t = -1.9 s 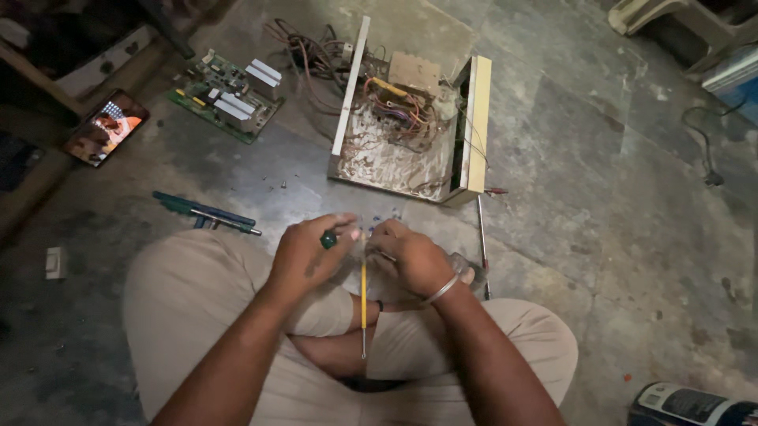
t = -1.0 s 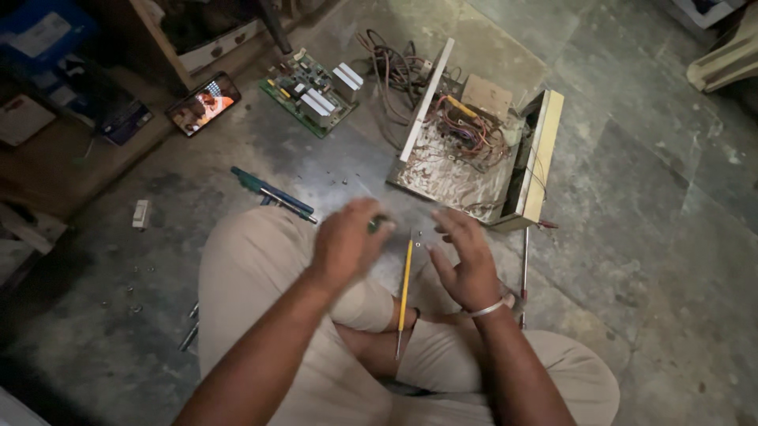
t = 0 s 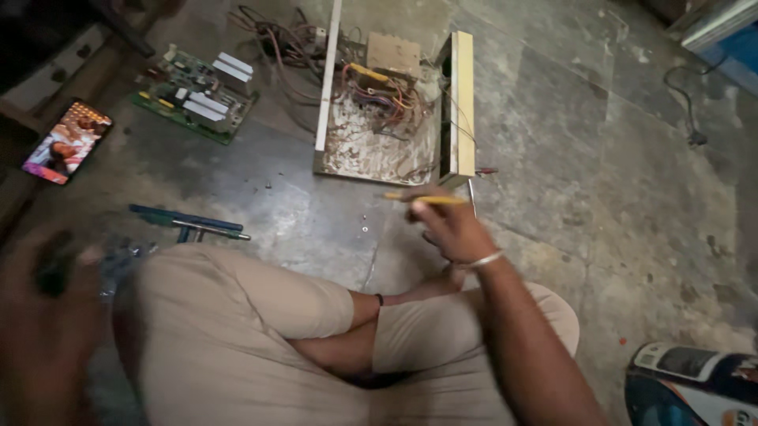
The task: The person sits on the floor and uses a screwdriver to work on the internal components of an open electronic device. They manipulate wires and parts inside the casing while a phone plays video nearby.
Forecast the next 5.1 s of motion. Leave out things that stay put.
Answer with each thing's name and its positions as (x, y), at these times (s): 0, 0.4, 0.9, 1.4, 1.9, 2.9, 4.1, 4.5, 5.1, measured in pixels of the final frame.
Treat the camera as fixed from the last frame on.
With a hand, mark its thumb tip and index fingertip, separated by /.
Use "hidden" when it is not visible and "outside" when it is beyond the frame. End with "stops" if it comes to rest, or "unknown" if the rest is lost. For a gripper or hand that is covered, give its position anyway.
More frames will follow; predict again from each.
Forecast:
green screwdriver handle: (302, 163) (305, 136) (304, 147) (303, 142) (303, 141) (303, 133) (313, 132) stops
yellow screwdriver shaft: (441, 201) (501, 166) (429, 103) (407, 96) (401, 93) (383, 89) (404, 95) (386, 82) (399, 82)
right hand: (415, 209)/(408, 203) (507, 164)/(488, 159) (427, 120)/(426, 100) (404, 127)/(403, 100) (397, 122)/(396, 93) (381, 105)/(383, 79) (403, 111)/(405, 87) (386, 91)/(387, 67) (400, 90)/(401, 64)

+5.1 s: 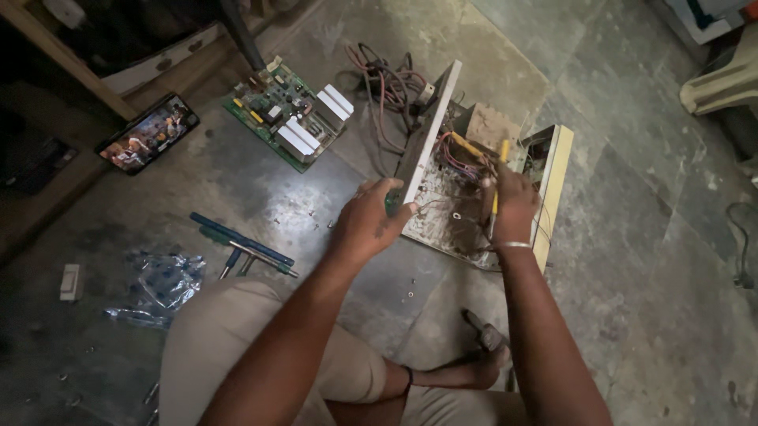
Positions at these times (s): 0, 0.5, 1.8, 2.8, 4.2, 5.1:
green screwdriver handle: (393, 201) (393, 201) (387, 201) (386, 201) (345, 213) (373, 226)
yellow screwdriver shaft: (499, 183) (498, 175) (481, 199) (585, 302) (464, 391) (434, 339)
left hand: (414, 206)/(397, 183) (414, 208)/(397, 185) (411, 207)/(395, 182) (403, 196)/(382, 164) (326, 178)/(332, 179) (374, 203)/(372, 197)
right hand: (488, 181)/(497, 157) (488, 174)/(496, 153) (476, 201)/(484, 178) (572, 276)/(576, 254) (425, 364)/(422, 358) (422, 334)/(414, 307)

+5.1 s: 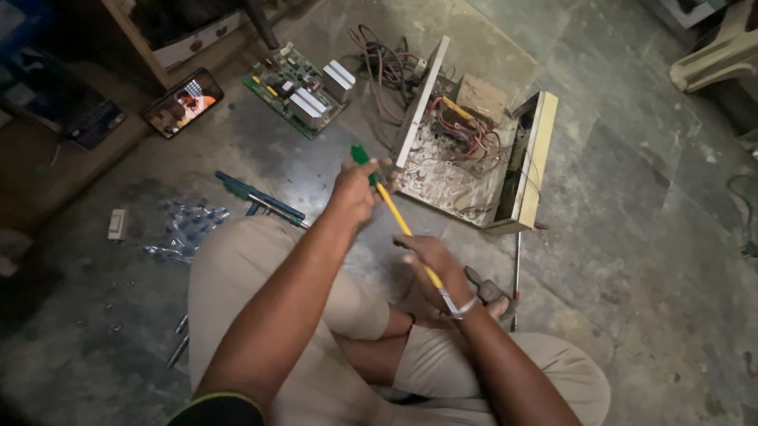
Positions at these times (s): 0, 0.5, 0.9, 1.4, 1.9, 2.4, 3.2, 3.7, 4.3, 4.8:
green screwdriver handle: (365, 164) (254, 151) (231, 177) (266, 167) (279, 161) stops
yellow screwdriver shaft: (411, 237) (317, 219) (308, 226) (334, 223) (333, 214) stops
dark paintbrush: (487, 290) (487, 290) (487, 290) (481, 287) (477, 246) (466, 254) stops
left hand: (370, 160)/(369, 156) (285, 162)/(276, 158) (269, 197)/(257, 186) (291, 165)/(255, 141) (384, 189)/(374, 177) (405, 211)/(394, 189) (400, 265)/(428, 261) (425, 212)/(429, 197) (387, 150)/(379, 155) (385, 163)/(371, 149)
right hand: (408, 256)/(402, 234) (407, 267)/(405, 250) (499, 272)/(497, 264) (477, 271)/(485, 271) (475, 249)/(484, 233) (467, 258)/(468, 243) (475, 262)/(471, 249) (475, 255)/(478, 238) (475, 257)/(476, 241) (469, 254)/(474, 241)

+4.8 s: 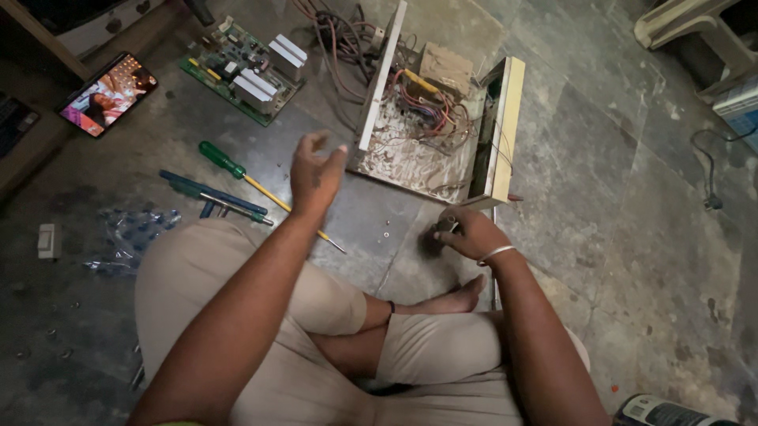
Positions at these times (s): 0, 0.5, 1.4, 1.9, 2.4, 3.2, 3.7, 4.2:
dark paintbrush: (438, 233) (446, 235) (460, 60) (481, 74) (502, 56) (479, 46) (501, 61) (498, 84)
left hand: (342, 149)/(326, 135) (350, 150)/(336, 136) (369, 137)/(359, 130) (366, 134)/(356, 124) (363, 133)/(354, 125) stops
right hand: (440, 236)/(444, 221) (443, 235)/(444, 226) (490, 52)/(486, 55) (504, 62)/(502, 70) (516, 48)/(516, 47) (509, 42)/(513, 49) (507, 59)/(511, 62) (500, 72)/(508, 71)

